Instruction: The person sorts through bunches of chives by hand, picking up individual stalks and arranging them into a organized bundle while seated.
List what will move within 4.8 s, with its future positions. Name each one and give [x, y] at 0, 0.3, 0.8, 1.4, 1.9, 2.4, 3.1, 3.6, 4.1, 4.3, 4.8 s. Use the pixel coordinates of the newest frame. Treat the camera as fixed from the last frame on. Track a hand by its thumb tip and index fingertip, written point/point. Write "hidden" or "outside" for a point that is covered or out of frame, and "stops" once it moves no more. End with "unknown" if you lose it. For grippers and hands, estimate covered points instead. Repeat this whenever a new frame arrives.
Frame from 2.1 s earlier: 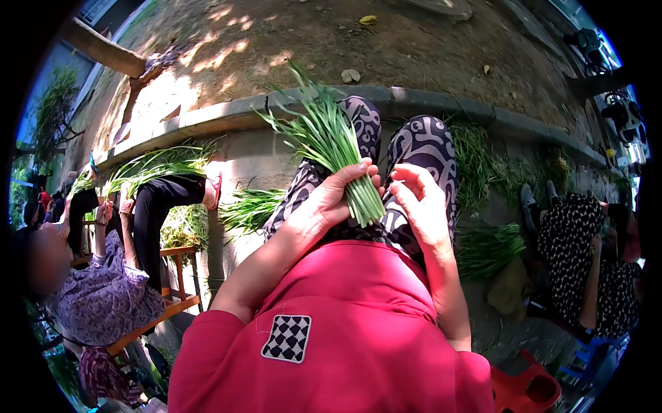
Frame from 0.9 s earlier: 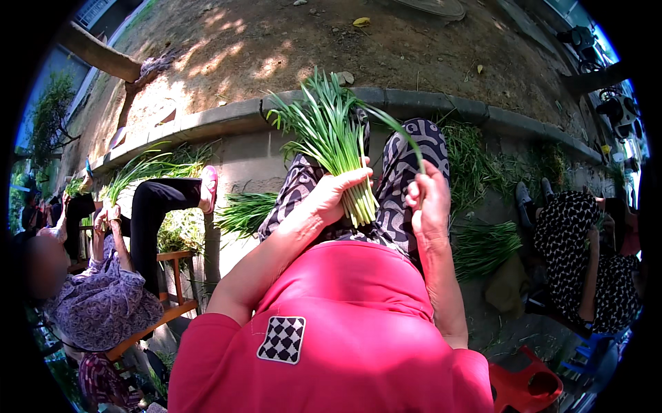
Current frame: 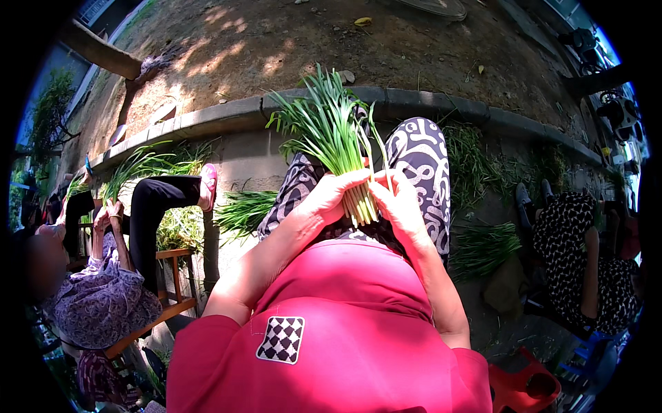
bunch of green chives: [382, 150] [402, 144] [380, 155] [467, 152] [386, 154] [465, 153] [385, 156] [473, 153] [373, 148] [372, 149] [377, 146]
right hand: [373, 186]/[373, 181] [400, 173]/[395, 164] [384, 173]/[382, 176] [460, 163]/[457, 158] [370, 184]/[373, 181] [459, 165]/[455, 159] [373, 179]/[371, 175] [468, 160]/[465, 154] [370, 173]/[375, 170] [370, 173]/[370, 164] [375, 170]/[369, 162]

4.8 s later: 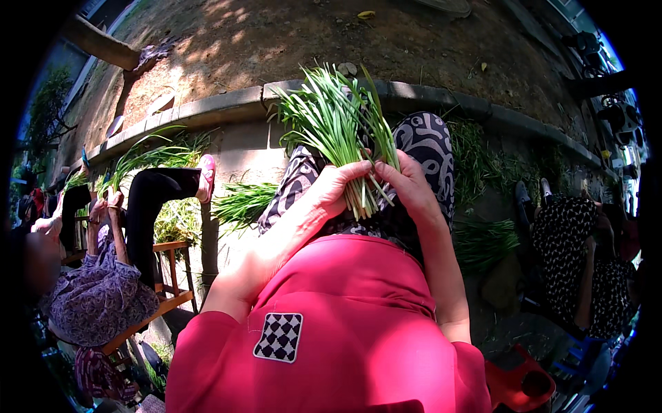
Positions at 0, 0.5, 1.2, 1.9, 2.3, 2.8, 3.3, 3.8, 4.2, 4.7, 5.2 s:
bunch of green chives: [383, 139] [470, 137] [482, 133] [377, 144] [433, 133] [430, 127] [402, 136] [546, 173] [431, 134] [402, 134] [465, 145]
right hand: [380, 163]/[373, 156] [463, 148]/[453, 153] [488, 152]/[480, 150] [365, 177]/[365, 153] [439, 158]/[422, 145] [418, 157]/[413, 154] [402, 166]/[393, 164] [544, 178]/[543, 165] [417, 159]/[415, 163] [394, 162]/[389, 159] [445, 159]/[437, 152]

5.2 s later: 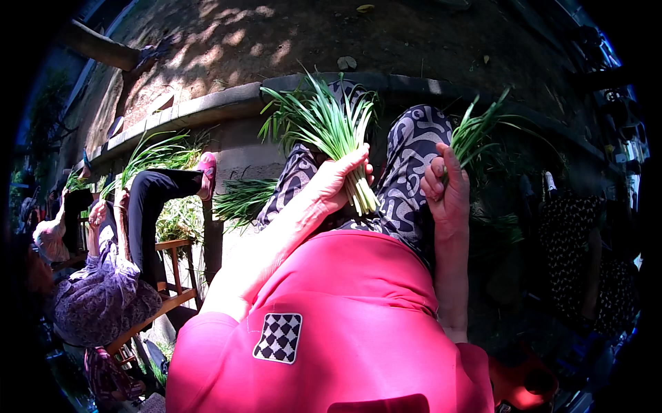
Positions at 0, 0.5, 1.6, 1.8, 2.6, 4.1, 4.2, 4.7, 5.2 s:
bunch of green chives: [468, 139] [384, 135] [381, 136] [384, 136] [454, 133] [379, 135] [377, 133] [408, 126] [432, 141]
right hand: [448, 153]/[439, 147] [372, 167]/[373, 170] [366, 177]/[365, 167] [370, 172]/[368, 169] [432, 154]/[426, 147] [361, 173]/[364, 170] [360, 172]/[363, 170] [396, 156]/[393, 150] [417, 153]/[411, 153]

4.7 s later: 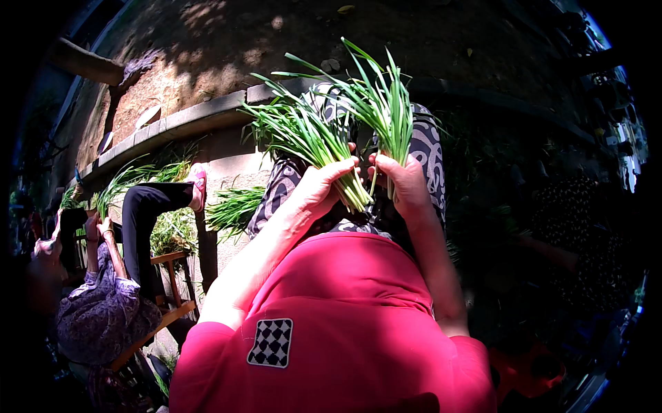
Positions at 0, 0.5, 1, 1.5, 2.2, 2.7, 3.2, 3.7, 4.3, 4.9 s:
bunch of green chives: [392, 124] [417, 137] [379, 129] [399, 131] [425, 133] [362, 132] [398, 132] [376, 133] [425, 133] [371, 126]
left hand: [350, 161]/[353, 148] [349, 161]/[352, 149] [349, 157]/[354, 150] [349, 160]/[350, 151] [349, 159]/[353, 151] [346, 161]/[354, 153] [353, 165]/[354, 151] [355, 169]/[359, 157] [356, 167]/[356, 150] [356, 165]/[365, 157]
right hand: [382, 155]/[378, 149] [402, 151]/[396, 151] [369, 167]/[369, 165] [372, 162]/[377, 157] [412, 144]/[409, 139] [349, 185]/[355, 154] [383, 163]/[385, 154] [365, 176]/[372, 154] [434, 149]/[421, 142] [359, 166]/[355, 152]

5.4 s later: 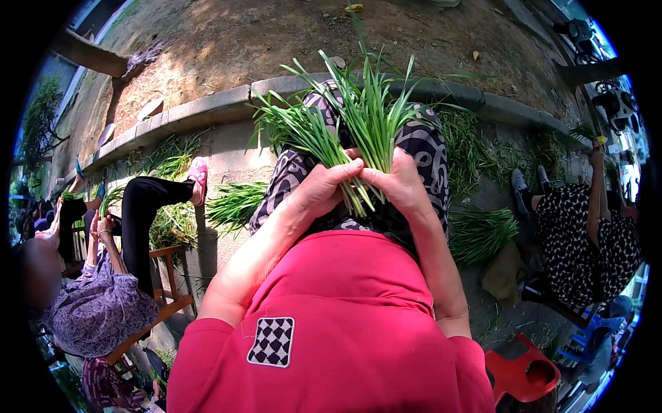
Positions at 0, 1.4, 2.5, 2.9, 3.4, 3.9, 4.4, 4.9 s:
bunch of green chives: [320, 142] [320, 141] [320, 142] [319, 143] [330, 143] stops
bunch of green chives: [373, 126] [376, 128] [457, 142] [378, 136] [387, 138] [435, 135] [386, 134] [397, 137]
left hand: [359, 159]/[371, 155] [363, 164]/[369, 161] [350, 152]/[360, 151] [345, 148]/[364, 151] [361, 167]/[373, 156] stops
right hand: [363, 171]/[358, 152] [368, 169]/[366, 152] [458, 165]/[443, 156] [362, 179]/[364, 164] [370, 175]/[370, 162] [411, 159]/[412, 148] [366, 176]/[369, 155] [377, 177]/[379, 156]

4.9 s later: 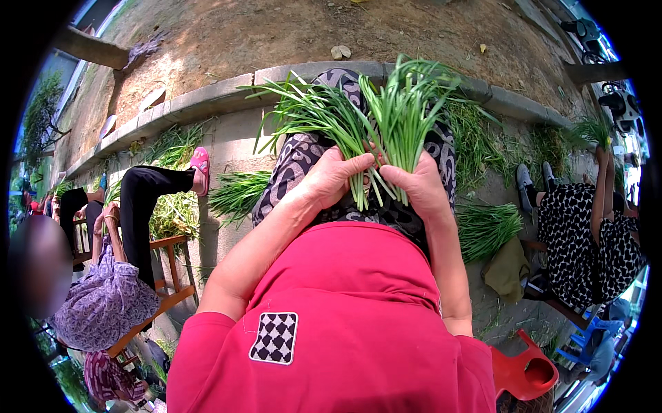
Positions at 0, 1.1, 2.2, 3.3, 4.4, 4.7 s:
bunch of green chives: [403, 126] [489, 136] [394, 125] [442, 136] [391, 134] [402, 133]
right hand: [383, 166]/[385, 145] [477, 147]/[476, 137] [379, 172]/[382, 146] [412, 157]/[417, 150] [372, 172]/[381, 146] [386, 162]/[390, 146]

